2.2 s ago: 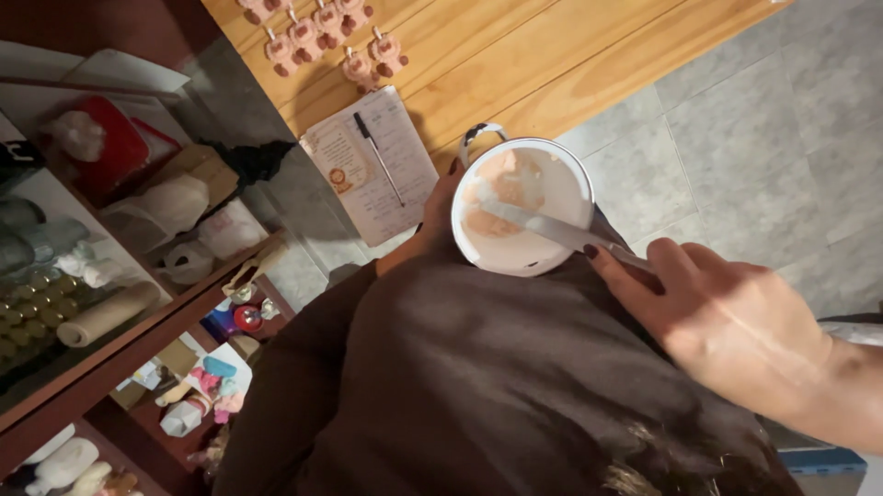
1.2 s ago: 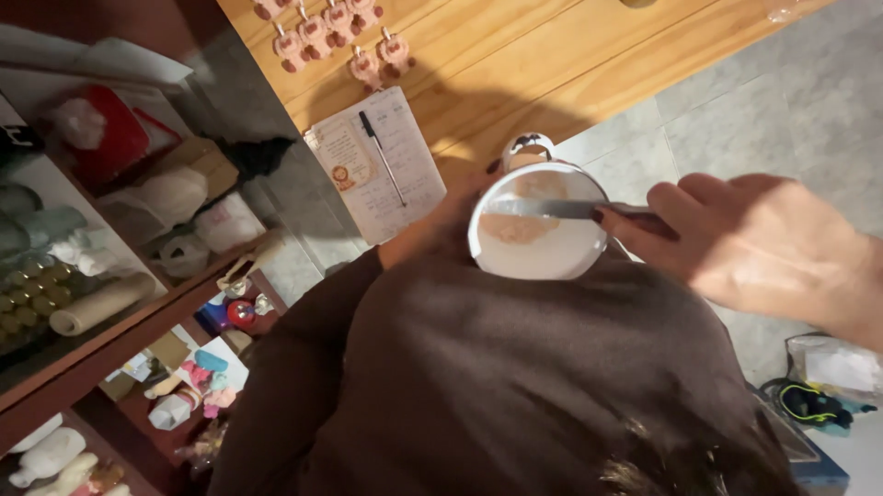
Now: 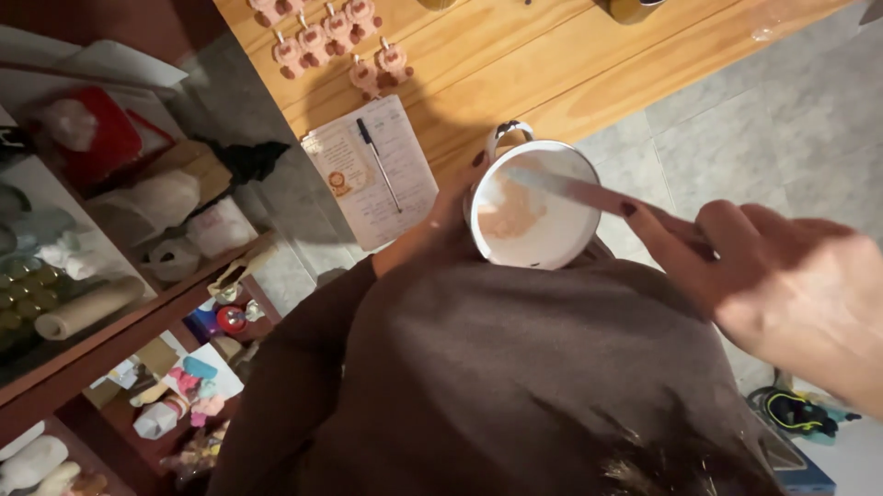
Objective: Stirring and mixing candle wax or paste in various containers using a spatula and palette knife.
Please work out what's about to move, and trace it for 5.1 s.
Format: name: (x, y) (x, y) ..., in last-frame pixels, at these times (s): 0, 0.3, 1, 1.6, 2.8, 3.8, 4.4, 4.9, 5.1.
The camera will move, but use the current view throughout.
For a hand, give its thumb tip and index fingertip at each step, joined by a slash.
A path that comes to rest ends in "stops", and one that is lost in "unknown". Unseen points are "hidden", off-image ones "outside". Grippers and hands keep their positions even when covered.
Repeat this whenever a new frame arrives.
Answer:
small white enamel pot: (534, 204) (533, 206) (518, 166) (507, 160) (520, 109) (516, 94) stops
metal knife: (610, 201) (587, 201) (608, 152) (570, 131) (556, 139) (547, 111) (550, 94) (553, 102) (538, 99)
left hand: (490, 169)/(518, 159) (485, 163)/(507, 155) (457, 113)/(526, 114) (442, 117)/(509, 105) (486, 106)/(493, 92) (525, 149)/(463, 67) (529, 145)/(484, 59) stops
right hand: (716, 253)/(638, 224) (688, 238)/(618, 206) (712, 196)/(668, 142) (665, 132)/(665, 110) (588, 166)/(581, 144) (577, 130)/(557, 119) (578, 99)/(573, 93) (588, 111)/(584, 113) (576, 117)/(576, 119)

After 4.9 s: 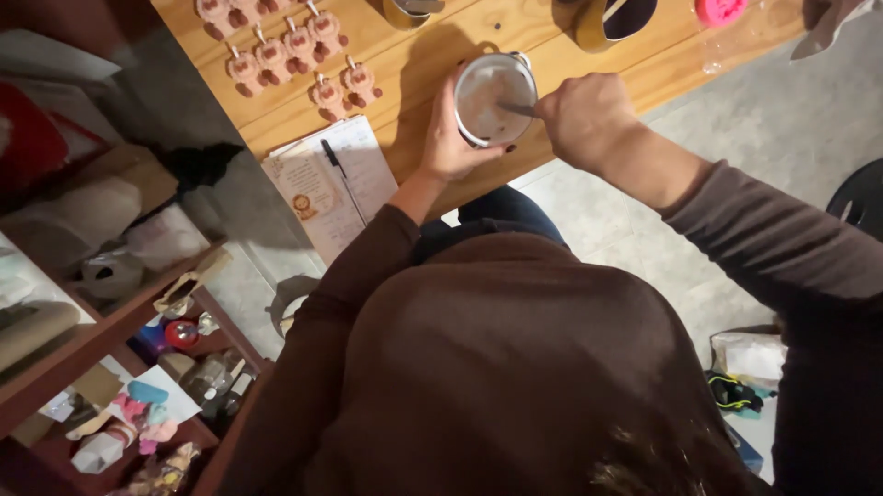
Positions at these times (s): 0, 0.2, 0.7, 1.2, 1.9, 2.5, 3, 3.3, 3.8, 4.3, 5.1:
small white enamel pot: (495, 99) (493, 100) (490, 101) (503, 107) (512, 103) (512, 108) (515, 104) (516, 108) (513, 105) (510, 107) (502, 120)
metal knife: (530, 110) (515, 108) (538, 108) (525, 136) (521, 131) (520, 140) (526, 138) (528, 136) (511, 141) (519, 144) (540, 119)
left hand: (505, 149)/(459, 69) (507, 147)/(458, 68) (508, 149)/(456, 69) (519, 157)/(471, 56) (520, 154)/(485, 55) (487, 118)/(495, 59) (502, 147)/(494, 63) (494, 138)/(491, 64) (482, 125)/(491, 63) (477, 125)/(489, 62) (488, 158)/(503, 70)
right hand: (564, 120)/(559, 122) (553, 125)/(551, 127) (557, 113)/(551, 109) (549, 159)/(537, 147) (532, 163)/(522, 145) (538, 172)/(525, 144) (544, 175)/(529, 146) (537, 171)/(532, 140) (532, 178)/(517, 153) (542, 178)/(522, 151) (572, 131)/(553, 119)

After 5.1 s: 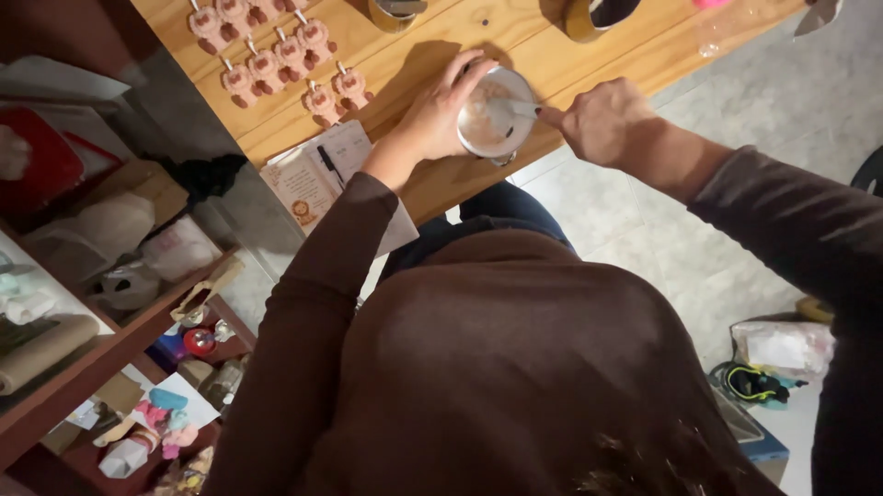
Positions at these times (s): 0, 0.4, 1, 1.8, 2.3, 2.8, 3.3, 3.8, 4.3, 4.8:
metal knife: (534, 110) (529, 109) (529, 118) (512, 121) (521, 119) (522, 117) (513, 118) (502, 124) (509, 129) (497, 127)
left hand: (484, 153)/(494, 62) (486, 149)/(493, 65) (484, 146)/(494, 62) (476, 136)/(493, 59) (455, 138)/(499, 60) (478, 166)/(441, 62) (478, 162)/(462, 66) stops
right hand: (567, 121)/(548, 109) (566, 126)/(530, 110) (573, 127)/(535, 112) (559, 127)/(529, 120) (557, 132)/(525, 118) (558, 128)/(543, 115) (554, 137)/(528, 121) (549, 140)/(516, 122) (545, 137)/(517, 121) (538, 141)/(505, 124)

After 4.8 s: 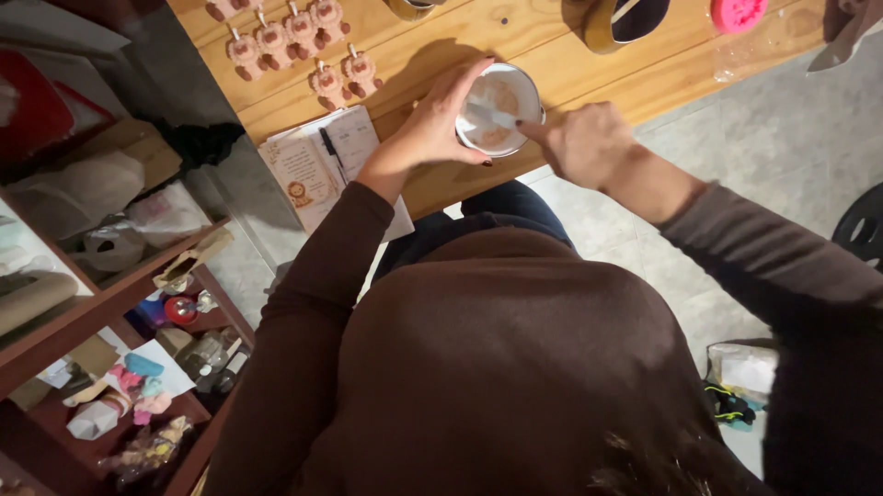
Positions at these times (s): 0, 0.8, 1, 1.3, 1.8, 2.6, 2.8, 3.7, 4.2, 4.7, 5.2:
small white enamel pot: (498, 110) (498, 98) (501, 87) (501, 88) (505, 92) (508, 95) (505, 91) (508, 89) (508, 94) (509, 91) (516, 82)
metal knife: (513, 123) (499, 140) (508, 108) (510, 125) (502, 133) (516, 130) (512, 116) (511, 120) (522, 127) (527, 120) (517, 111)
left hand: (486, 158)/(488, 60) (498, 154)/(477, 56) (495, 142)/(468, 52) (491, 141)/(467, 59) (500, 139)/(467, 61) (499, 140)/(477, 57) (500, 140)/(473, 57) (499, 141)/(475, 58) (499, 141)/(475, 59) (500, 142)/(475, 60) (514, 147)/(468, 75)
right hand: (552, 142)/(521, 122) (513, 160)/(501, 143) (523, 134)/(511, 119) (526, 145)/(508, 138) (522, 144)/(509, 133) (542, 159)/(526, 139) (530, 146)/(520, 136) (530, 150)/(514, 134) (541, 155)/(522, 132) (542, 148)/(526, 132) (534, 141)/(521, 121)

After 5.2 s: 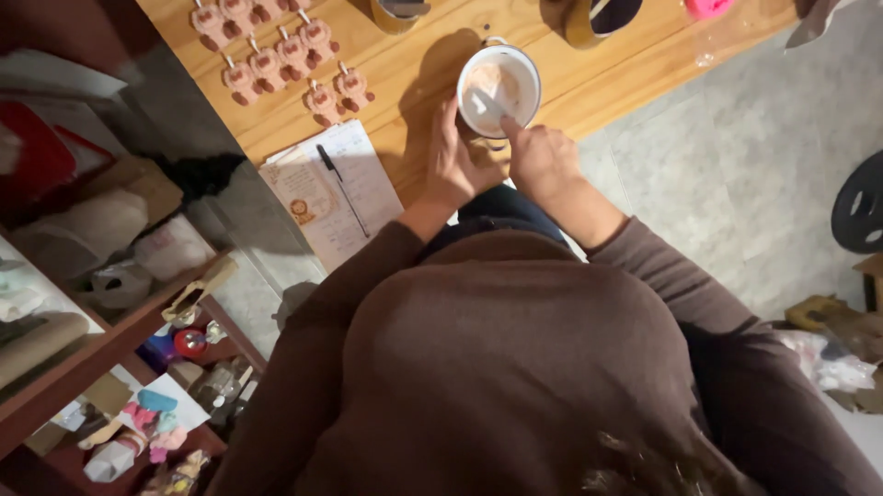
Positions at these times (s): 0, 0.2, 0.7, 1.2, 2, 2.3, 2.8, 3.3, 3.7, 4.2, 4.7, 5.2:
metal knife: (502, 118) (505, 130) (504, 121) (512, 126) (510, 125) (513, 121) (515, 112) (518, 124) (522, 102) (511, 121) (513, 114) (523, 126)
left hand: (502, 154)/(449, 88) (506, 144)/(440, 61) (501, 128)/(465, 52) (502, 127)/(465, 51) (497, 130)/(465, 51) (499, 130)/(464, 50) (498, 129)/(465, 52) (497, 130)/(465, 53) (500, 133)/(464, 54) (488, 135)/(472, 50) stops
right hand: (521, 146)/(507, 128) (530, 156)/(510, 136) (523, 147)/(505, 124) (536, 153)/(505, 133) (533, 136)/(517, 120) (535, 146)/(512, 127) (526, 139)/(509, 122) (542, 141)/(522, 121) (542, 129)/(527, 118) (541, 130)/(516, 120) (561, 128)/(524, 124) (553, 135)/(524, 130)

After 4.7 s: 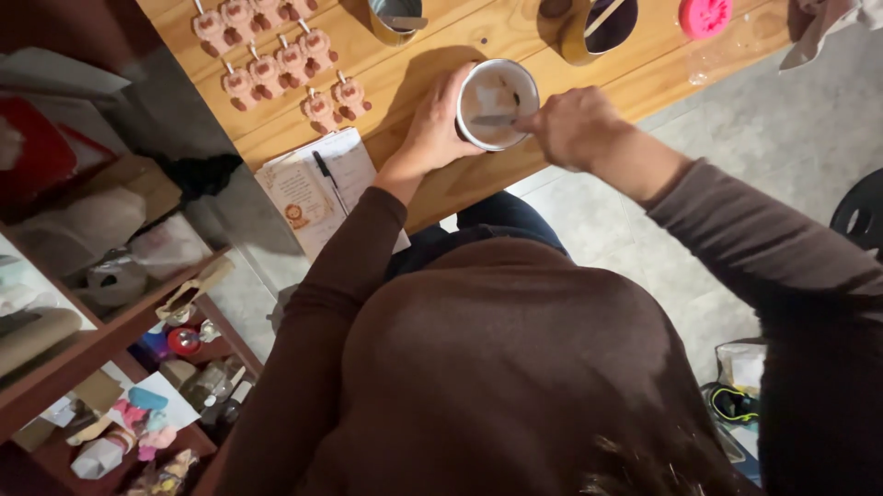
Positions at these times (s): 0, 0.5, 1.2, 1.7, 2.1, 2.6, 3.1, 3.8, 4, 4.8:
small white enamel pot: (497, 105) (496, 104) (494, 103) (496, 103) (493, 100) (502, 105) (508, 98) (512, 101) stops
metal knife: (512, 120) (522, 132) (509, 120) (517, 93) (512, 114) (516, 104) (527, 111) (531, 118) (525, 111) (533, 118)
left hand: (488, 146)/(472, 61) (489, 148)/(470, 62) (485, 146)/(471, 62) (489, 143)/(465, 62) (490, 142)/(463, 62) (504, 151)/(450, 74) (523, 145)/(482, 61) stops
right hand: (559, 134)/(522, 130) (551, 140)/(522, 136) (547, 127)/(524, 124) (544, 112)/(540, 111) (541, 123)/(540, 122) (540, 132)/(539, 127) (538, 140)/(538, 131) (537, 141)/(538, 129) (536, 140)/(536, 131) (538, 137)/(541, 137)

